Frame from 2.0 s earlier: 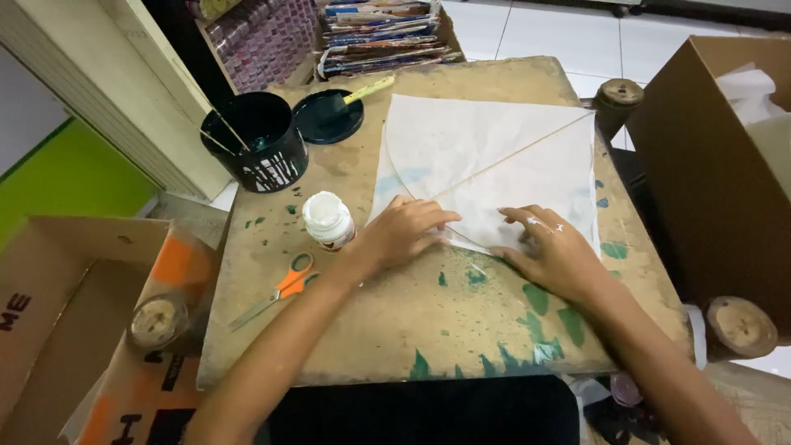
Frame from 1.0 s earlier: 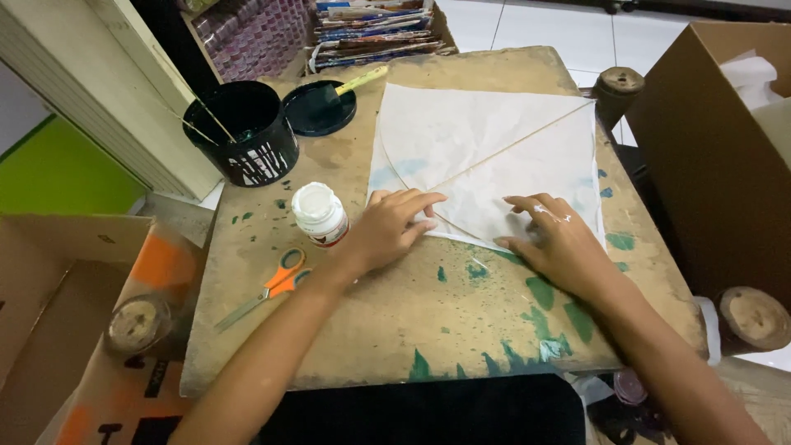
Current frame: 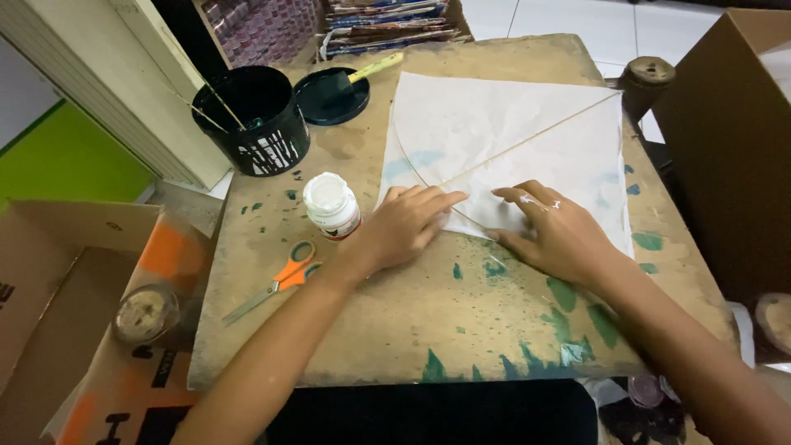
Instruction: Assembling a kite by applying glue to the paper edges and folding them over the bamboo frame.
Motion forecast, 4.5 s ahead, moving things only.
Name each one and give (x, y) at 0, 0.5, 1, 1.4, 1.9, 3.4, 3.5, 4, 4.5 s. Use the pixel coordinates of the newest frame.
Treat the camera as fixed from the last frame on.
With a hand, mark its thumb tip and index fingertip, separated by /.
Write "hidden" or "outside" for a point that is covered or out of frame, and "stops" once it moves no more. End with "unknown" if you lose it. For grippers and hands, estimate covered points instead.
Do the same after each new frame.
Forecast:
white paper kite with bamboo frame: (507, 153) (508, 153) (508, 157) (516, 159) (518, 161) stops
left hand: (442, 219)/(468, 194) (441, 225)/(466, 194) (433, 217)/(458, 191) (435, 237)/(463, 194) (437, 226)/(466, 193) (436, 221)/(464, 195) (451, 230)/(467, 205) (471, 277)/(479, 244) (471, 272)/(478, 238)
right hand: (494, 237)/(498, 195) (496, 234)/(498, 191) (502, 239)/(501, 194) (522, 245)/(512, 199) (507, 240)/(503, 196) (497, 234)/(507, 187) (497, 233)/(508, 186) (502, 238)/(513, 188) (514, 242)/(523, 188)

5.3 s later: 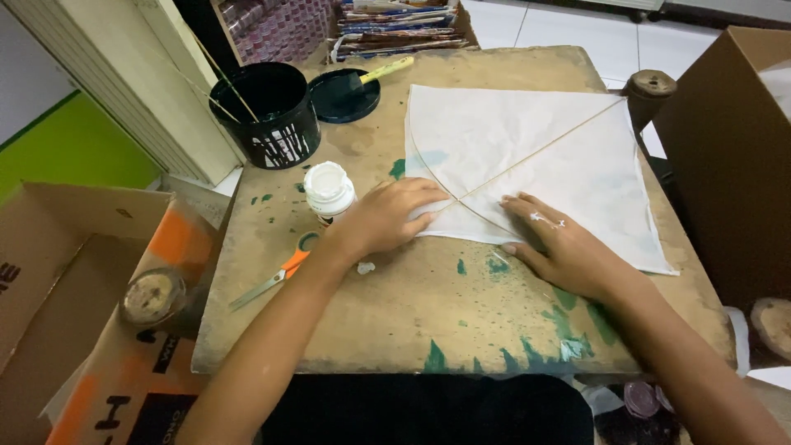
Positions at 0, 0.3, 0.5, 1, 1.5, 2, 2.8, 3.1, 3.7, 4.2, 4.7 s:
white paper kite with bamboo frame: (525, 167) (509, 175) (500, 176) (503, 156) stops
left hand: (429, 216)/(447, 197) (434, 217)/(447, 200) (434, 217)/(445, 198) (436, 248)/(451, 210) (414, 237)/(427, 197) (426, 242)/(430, 209) (421, 236)/(430, 205) (422, 236)/(432, 205) (424, 243)/(435, 205) (422, 240)/(434, 206) (423, 233)/(433, 194)
right hand: (506, 247)/(498, 203) (508, 255)/(492, 219) (511, 257)/(493, 218) (489, 248)/(479, 206) (449, 243)/(449, 174) (463, 235)/(458, 168) (449, 238)/(444, 177) (447, 237)/(443, 177) (443, 237)/(441, 182) (445, 229)/(443, 176) (452, 223)/(456, 170)

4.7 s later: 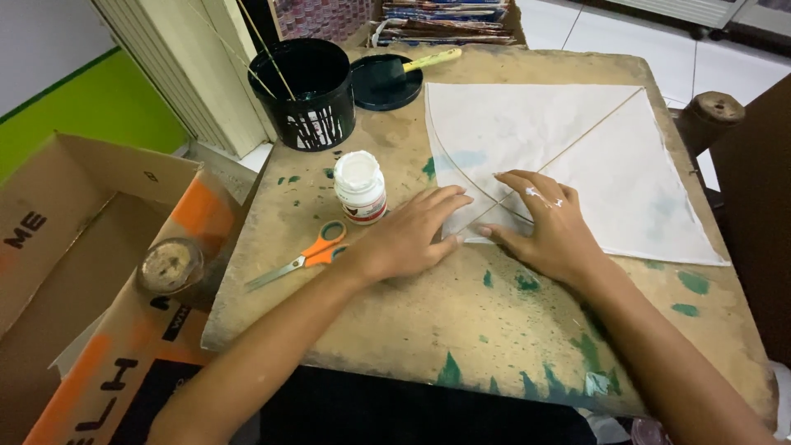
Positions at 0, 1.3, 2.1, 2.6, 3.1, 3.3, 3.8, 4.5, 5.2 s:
white paper kite with bamboo frame: (559, 166) (561, 163) (560, 162) (558, 159) (554, 160) (549, 162) (543, 175) (546, 187) (543, 179)
left hand: (455, 239)/(469, 200) (446, 227)/(463, 193) (449, 239)/(467, 197) (444, 234)/(466, 196) (435, 215)/(466, 194) (433, 215)/(463, 189) (454, 237)/(468, 203) (466, 238)/(474, 214) (458, 234)/(463, 205)
right hand: (485, 232)/(497, 176) (493, 236)/(497, 186) (492, 236)/(493, 190) (490, 236)/(492, 188) (484, 242)/(482, 194) (485, 252)/(479, 196) (513, 233)/(514, 180) (501, 237)/(521, 180) (499, 248)/(517, 184)

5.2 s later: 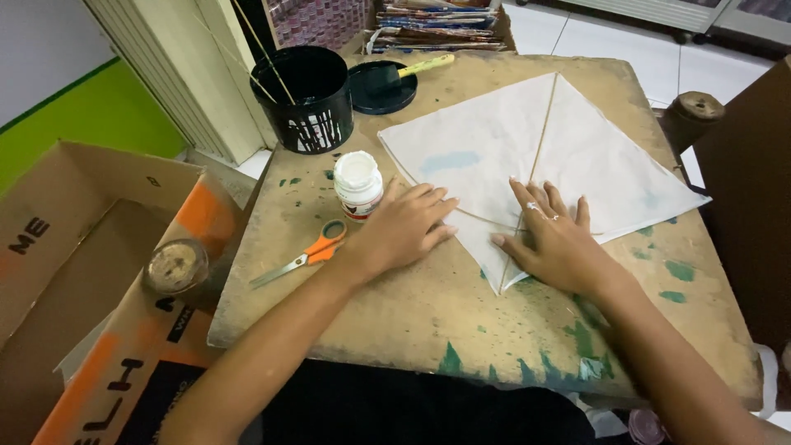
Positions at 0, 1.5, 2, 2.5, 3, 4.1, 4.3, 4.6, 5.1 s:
white paper kite with bamboo frame: (534, 173) (524, 166) (534, 163) (527, 157) (529, 156) (522, 163) (526, 158) stops
white glue jar: (360, 185) (360, 185) (360, 185) (360, 185) (360, 185) (360, 185) (360, 185) (319, 171) (329, 169)
left hand: (455, 228)/(458, 201) (449, 221)/(452, 198) (453, 232)/(455, 214) (452, 231)/(451, 214) (439, 218)/(442, 204) (453, 202)/(462, 196) (435, 182)/(444, 170) (334, 161)/(340, 137) (336, 195)/(319, 147)
right hand: (494, 240)/(510, 179) (527, 247)/(521, 184) (561, 227)/(551, 174) (553, 217)/(545, 175) (566, 220)/(550, 183) (542, 211)/(532, 174) (517, 199)/(509, 154) (413, 200)/(392, 148) (364, 192)/(353, 159)

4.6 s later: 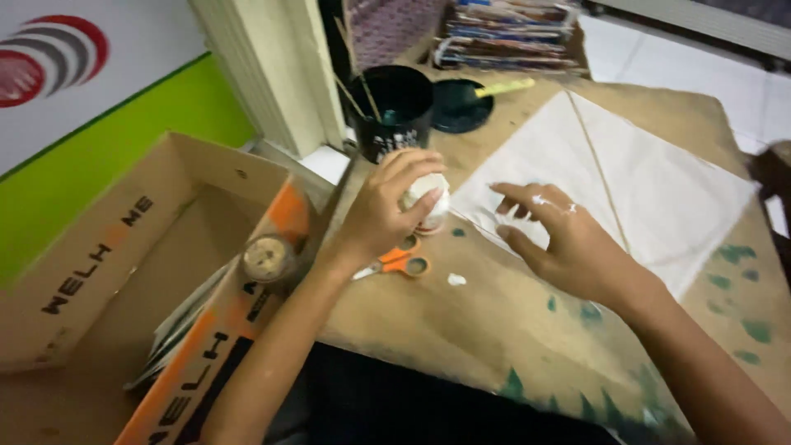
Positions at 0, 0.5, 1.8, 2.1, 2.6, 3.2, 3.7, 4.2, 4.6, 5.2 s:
white glue jar: (426, 201) (429, 201) (487, 226) (487, 228) (488, 228) (484, 220) (489, 226) (485, 222) (487, 222) (481, 219)
left hand: (440, 193)/(447, 172) (429, 219)/(414, 170) (479, 244)/(500, 207) (474, 243)/(499, 210) (477, 245)/(500, 210) (477, 237)/(493, 200) (474, 245)/(498, 208) (469, 241)/(489, 203) (473, 241)/(491, 203) (465, 237)/(479, 196)
right hand: (505, 237)/(495, 188) (455, 220)/(447, 187) (517, 273)/(506, 235) (515, 274)/(508, 252) (521, 272)/(510, 249) (523, 260)/(508, 237) (523, 266)/(509, 243) (527, 262)/(509, 233) (528, 256)/(512, 242) (532, 260)/(515, 228)

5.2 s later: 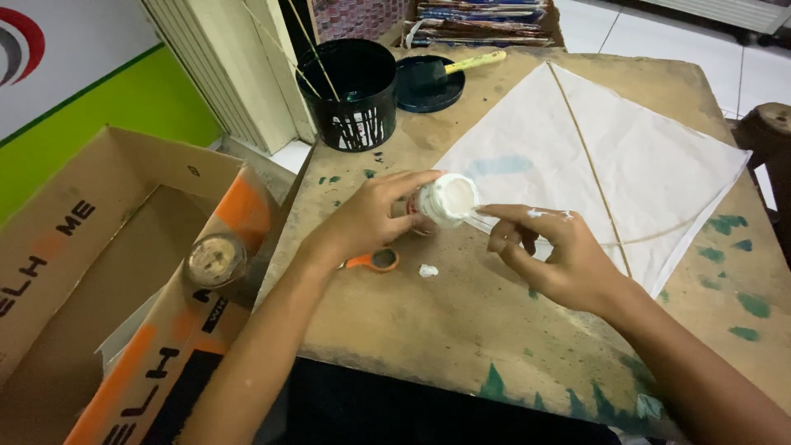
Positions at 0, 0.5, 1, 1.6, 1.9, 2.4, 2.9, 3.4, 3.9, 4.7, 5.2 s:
white glue jar: (444, 201) (416, 189) stops
left hand: (428, 224)/(441, 176) (383, 162)/(371, 105) (542, 262)/(535, 223) (506, 222)/(514, 194) (509, 238)/(523, 214) (521, 260)/(529, 222) stops
right hand: (504, 245)/(482, 210) (578, 242)/(556, 210) (655, 284)/(624, 235) (599, 266)/(572, 219) (566, 283)/(545, 234) (552, 309)/(541, 246) (553, 330)/(549, 253) (605, 330)/(592, 269) (569, 326)/(554, 261) (599, 371)/(578, 319) (595, 359)/(576, 297)

